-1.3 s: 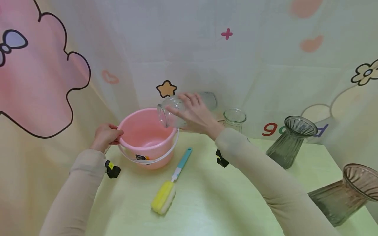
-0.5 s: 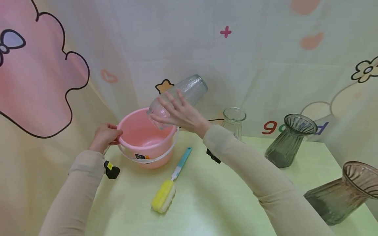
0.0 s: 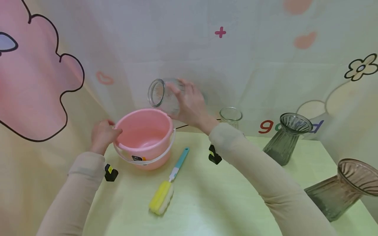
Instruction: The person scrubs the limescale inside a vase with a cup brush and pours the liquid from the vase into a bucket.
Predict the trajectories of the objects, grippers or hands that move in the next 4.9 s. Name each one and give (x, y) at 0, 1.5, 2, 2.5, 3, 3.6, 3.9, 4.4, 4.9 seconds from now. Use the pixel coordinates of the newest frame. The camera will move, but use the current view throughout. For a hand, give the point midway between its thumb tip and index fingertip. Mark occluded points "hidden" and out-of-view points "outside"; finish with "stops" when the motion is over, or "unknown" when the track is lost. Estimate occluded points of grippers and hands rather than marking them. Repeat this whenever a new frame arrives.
clear ribbed oval glass vase: (174, 98) (200, 132) stops
clear tapered glass vase with flared rim: (230, 123) (230, 123) (230, 123) (230, 123) (230, 123) (228, 127) (229, 129) (231, 146) (226, 164)
left hand: (125, 126) (196, 130) (194, 133) (192, 136) (201, 152) (218, 154) (220, 150) (222, 146) (222, 159)
right hand: (170, 101) (204, 122) (203, 126) (208, 129) (235, 127) (230, 120) (228, 122) (229, 139) (224, 157)

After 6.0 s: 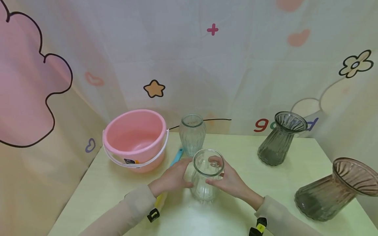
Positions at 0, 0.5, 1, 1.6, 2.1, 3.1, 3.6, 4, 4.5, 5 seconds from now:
yellow sponge cup brush with teal handle: (165, 182) (165, 182) (167, 183) (161, 186) (166, 167) (205, 149) (208, 170) (207, 171) (202, 147) (203, 157)
left hand: (195, 167) (182, 154) (179, 152) (181, 153) (183, 129) (202, 109) (209, 135) (210, 135) (202, 109) (206, 121)

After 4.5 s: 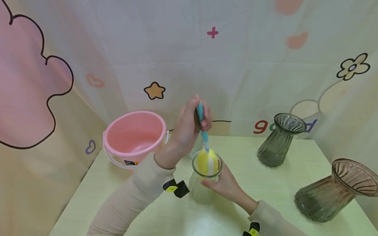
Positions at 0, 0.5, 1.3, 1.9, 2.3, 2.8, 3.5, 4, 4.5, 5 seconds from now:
yellow sponge cup brush with teal handle: (206, 146) (207, 156) (207, 170) (205, 161) (204, 148) (205, 163) (206, 165) (203, 146) (205, 158) (206, 167)
left hand: (203, 110) (207, 122) (206, 139) (204, 128) (200, 113) (202, 130) (203, 131) (197, 111) (202, 126) (205, 136)

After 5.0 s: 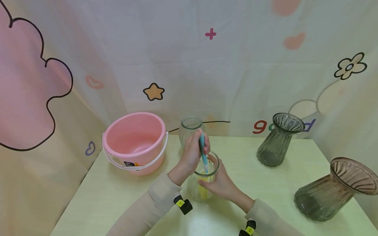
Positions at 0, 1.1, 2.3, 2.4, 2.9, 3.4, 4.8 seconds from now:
yellow sponge cup brush with teal handle: (206, 167) (204, 148) (208, 169) (208, 168) (205, 153) (205, 160) (205, 159)
left hand: (204, 137) (201, 114) (206, 138) (207, 137) (201, 122) (203, 128) (203, 127)

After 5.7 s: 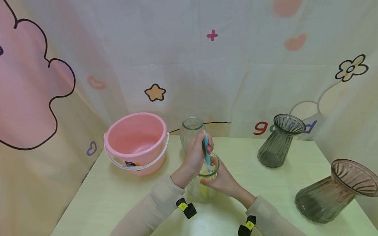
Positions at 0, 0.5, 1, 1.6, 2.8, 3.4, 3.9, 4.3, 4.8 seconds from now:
yellow sponge cup brush with teal handle: (209, 168) (209, 168) (206, 161) (205, 156) (207, 167) (205, 153) (206, 157) (207, 166) (208, 168)
left hand: (207, 136) (208, 137) (205, 129) (202, 120) (205, 134) (202, 118) (202, 122) (205, 133) (207, 137)

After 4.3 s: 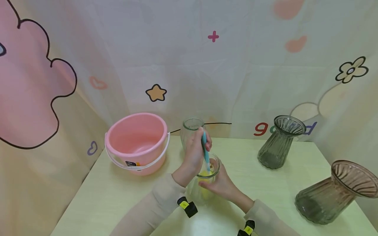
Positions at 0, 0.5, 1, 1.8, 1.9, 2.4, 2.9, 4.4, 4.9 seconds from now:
yellow sponge cup brush with teal handle: (208, 166) (209, 169) (208, 165) (204, 156) (203, 156) (206, 167) (208, 171) (206, 166) (204, 156)
left hand: (206, 134) (207, 137) (206, 132) (200, 121) (199, 121) (204, 136) (207, 140) (207, 136) (203, 122)

